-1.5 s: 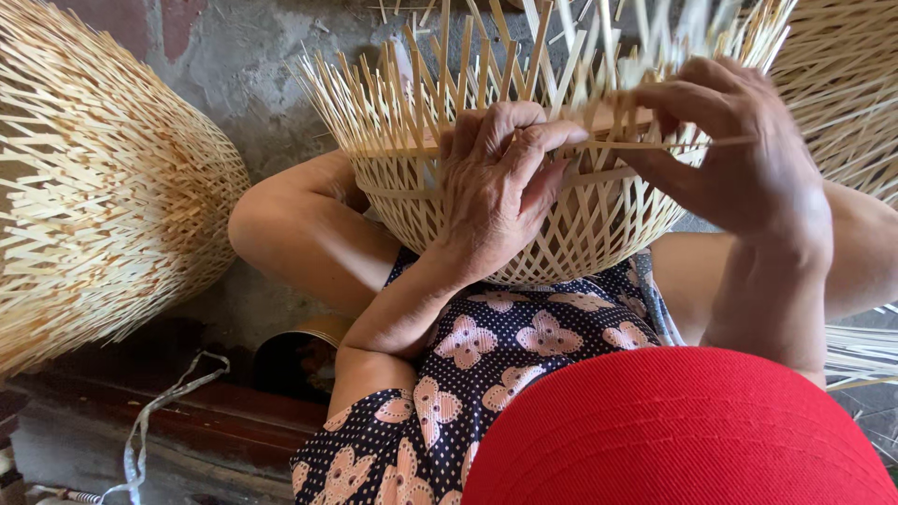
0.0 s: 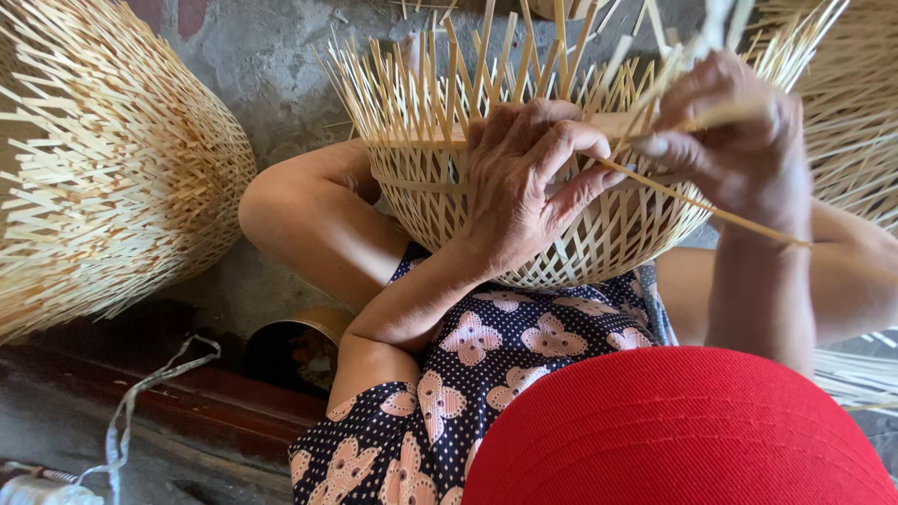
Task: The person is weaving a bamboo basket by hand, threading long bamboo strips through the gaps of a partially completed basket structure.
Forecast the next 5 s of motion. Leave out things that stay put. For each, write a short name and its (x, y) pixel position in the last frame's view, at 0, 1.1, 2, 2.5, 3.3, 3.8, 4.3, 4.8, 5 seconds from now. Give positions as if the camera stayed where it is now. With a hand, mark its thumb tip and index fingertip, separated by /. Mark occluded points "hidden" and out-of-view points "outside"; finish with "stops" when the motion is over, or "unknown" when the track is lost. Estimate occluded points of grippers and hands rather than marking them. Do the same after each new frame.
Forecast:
partially woven bamboo basket: (561, 157) (571, 158) (575, 157) (576, 154) (581, 150) (581, 150) (579, 153) (600, 149) (564, 151)
long thin bamboo strip: (695, 203) (644, 136) (645, 134) (649, 130) (653, 126) (650, 126) (655, 127) (776, 113) (765, 115)
left hand: (618, 174)/(593, 148) (579, 117)/(573, 89) (604, 111)/(589, 84) (611, 108)/(607, 45) (657, 91)/(646, 69) (638, 90)/outside (665, 104)/(691, 40) (401, 94)/(359, 64) (417, 126)/(367, 87)
right hand: (646, 154)/(659, 139) (688, 133)/(719, 130) (689, 123)/(720, 128) (690, 121)/(721, 126) (678, 119)/(710, 125) (670, 121)/(706, 122) (670, 122)/(703, 123) (828, 109)/(833, 95) (759, 88)/(739, 70)

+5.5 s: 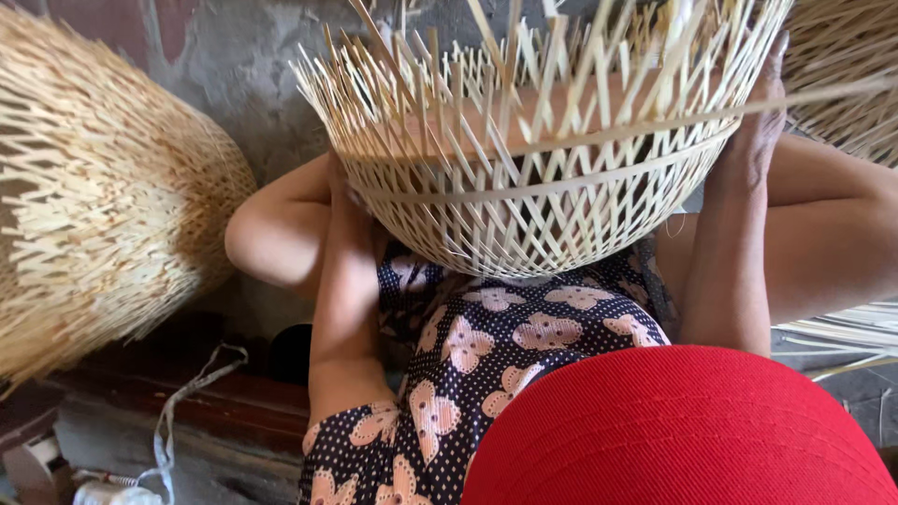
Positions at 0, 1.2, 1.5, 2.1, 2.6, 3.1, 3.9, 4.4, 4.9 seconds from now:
partially woven bamboo basket: (540, 147) (521, 169) (518, 167) (509, 170) (506, 178) (507, 169) stops
long thin bamboo strip: (730, 109) (650, 147) (700, 170) (684, 179) (656, 181) (679, 188) (705, 212) (633, 149) (684, 126)
left hand: (377, 109)/(369, 94) (547, 175)/(529, 150) (548, 180)/(532, 150) (554, 184)/(530, 158) (557, 188)/(533, 165) (530, 192)/(531, 160) (539, 163)/(525, 146) (531, 153)/(520, 137) (541, 157)/(528, 138)
right hand: (800, 43)/(737, 34) (616, 132)/(618, 116) (612, 144)/(631, 110) (566, 172)/(580, 134) (537, 181)/(546, 150) (552, 157)/(563, 114) (631, 171)/(618, 152) (638, 157)/(612, 144) (750, 50)/outside

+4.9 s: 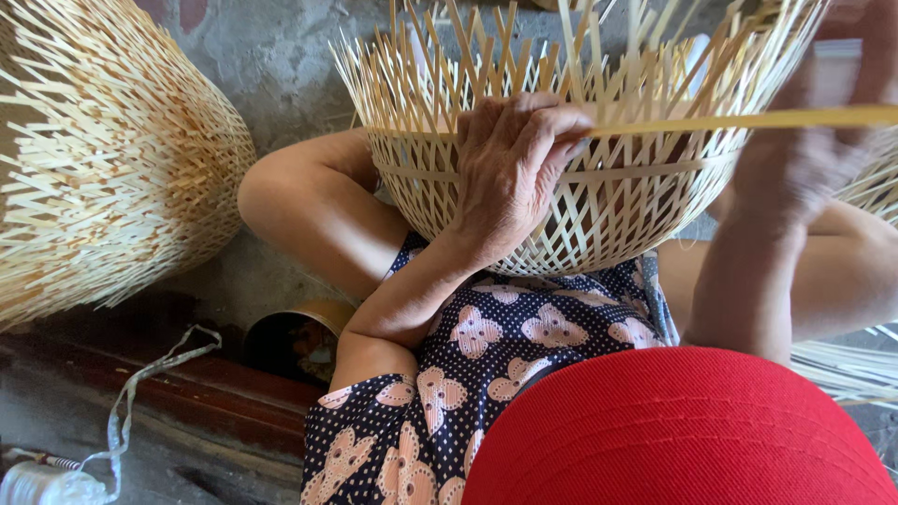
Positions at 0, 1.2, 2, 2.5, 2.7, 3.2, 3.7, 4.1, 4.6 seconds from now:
partially woven bamboo basket: (558, 147) (587, 143) (571, 144) (566, 141) (565, 139) (560, 138) (568, 138) (570, 139) (561, 142)
long thin bamboo strip: (737, 122) (763, 124) (740, 125) (730, 131) (724, 131) (719, 129) (723, 131) (727, 126) (719, 131)
right hand: (795, 66)/(844, 10) (732, 119)/(740, 118) (680, 134)/(699, 98) (669, 140)/(688, 95) (662, 132)/(691, 103) (649, 122)/(678, 90) (653, 116)/(673, 96) (654, 137)/(678, 107) (673, 136)/(674, 100)

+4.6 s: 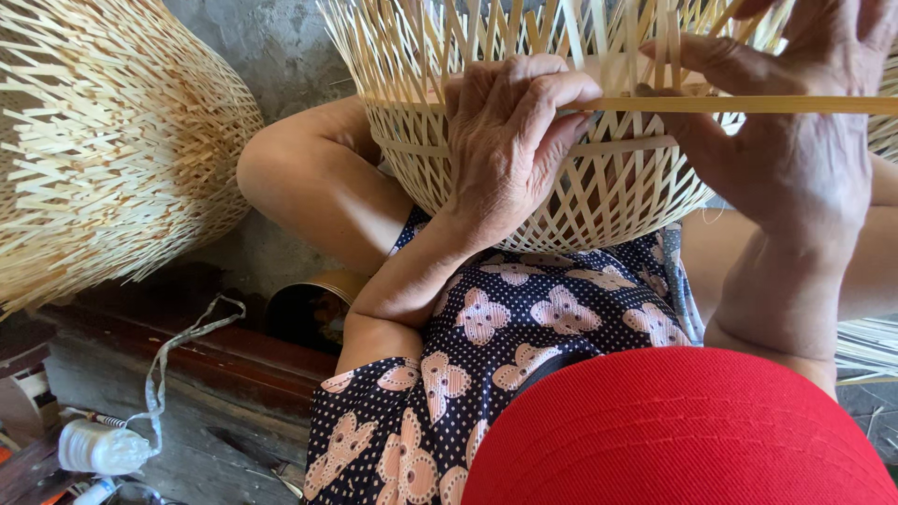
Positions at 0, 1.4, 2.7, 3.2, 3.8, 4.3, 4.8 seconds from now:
long thin bamboo strip: (737, 104) (755, 100) (744, 110) (754, 107) (737, 120) (746, 187) (758, 97)
left hand: (597, 112)/(590, 88) (596, 107)/(591, 83) (596, 111)/(589, 86) (590, 106)/(590, 77) (587, 112)/(577, 85) (580, 139)/(578, 107) (582, 113)/(579, 91)
right hand: (688, 107)/(690, 65) (663, 112)/(682, 70) (641, 121)/(670, 90) (659, 120)/(679, 69) (647, 108)/(671, 76) (592, 137)/(615, 93) (612, 127)/(649, 116)

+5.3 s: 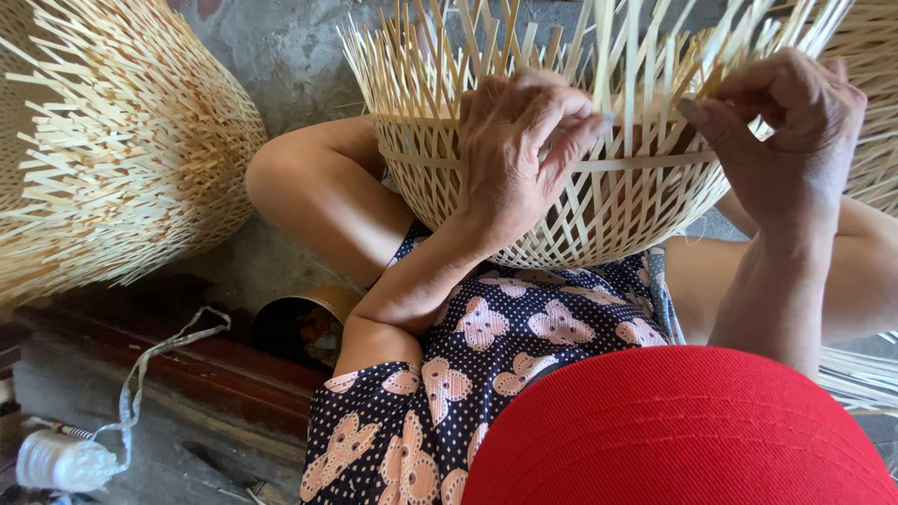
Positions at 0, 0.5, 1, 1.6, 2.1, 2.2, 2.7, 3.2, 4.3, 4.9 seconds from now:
partially woven bamboo basket: (572, 140) (574, 132) (576, 132) (584, 131) (586, 134) (584, 135) (588, 133) (589, 135) (595, 129) (599, 137)
long thin bamboo strip: (652, 118) (638, 115) (639, 114) (647, 114) (644, 116) (641, 117) (642, 117) (641, 118) (647, 117) (734, 109)
left hand: (602, 120)/(579, 116) (562, 100)/(549, 78) (583, 102)/(571, 94) (616, 94)/(590, 25) (613, 91)/(598, 34) (626, 95)/(628, 39) (620, 88)/(623, 68) (647, 97)/(649, 42) (621, 259)/(628, 169) (424, 130)/(391, 96)
right hand: (713, 113)/(733, 115) (703, 109)/(733, 110) (708, 121)/(737, 111) (697, 110)/(729, 107) (684, 113)/(723, 118) (682, 117)/(720, 121) (671, 112)/(711, 118) (667, 118)/(702, 120) (698, 115)/(723, 117) (865, 121)/(888, 89)

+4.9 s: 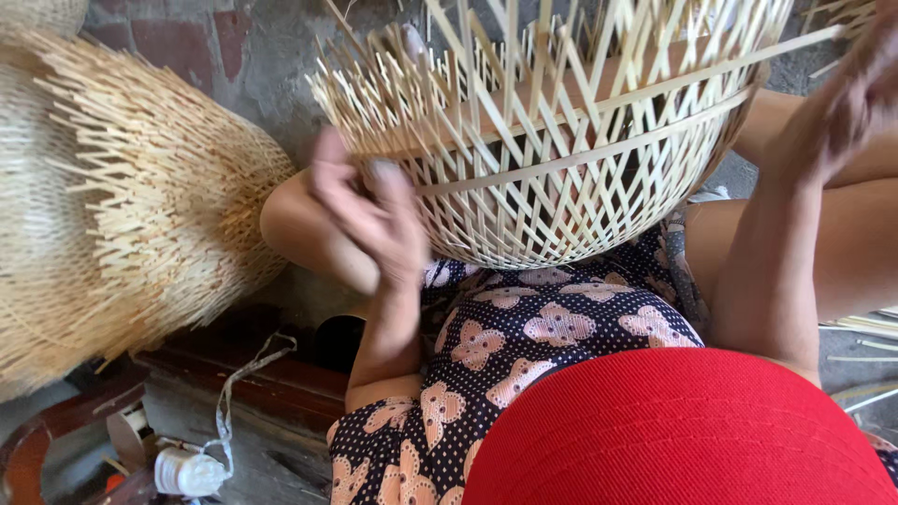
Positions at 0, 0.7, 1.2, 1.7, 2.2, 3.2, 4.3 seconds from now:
partially woven bamboo basket: (558, 133) (569, 131) (550, 137) (514, 149) (513, 149) stops
long thin bamboo strip: (695, 77) (674, 99) (661, 106) (663, 143) (657, 151) (655, 147) (647, 132)
left hand: (387, 164)/(352, 139) (392, 122)/(385, 109) (477, 181)/(461, 170) (537, 154)/(529, 126) (539, 147)/(529, 130) (558, 150)/(515, 109) (544, 153)/(513, 125)
right hand: (871, 50)/outside (839, 12)/(789, 5) (824, 33)/outside (586, 125)/(607, 101) (565, 114)/(577, 88) (577, 127)/(609, 115) (563, 133)/(562, 90)

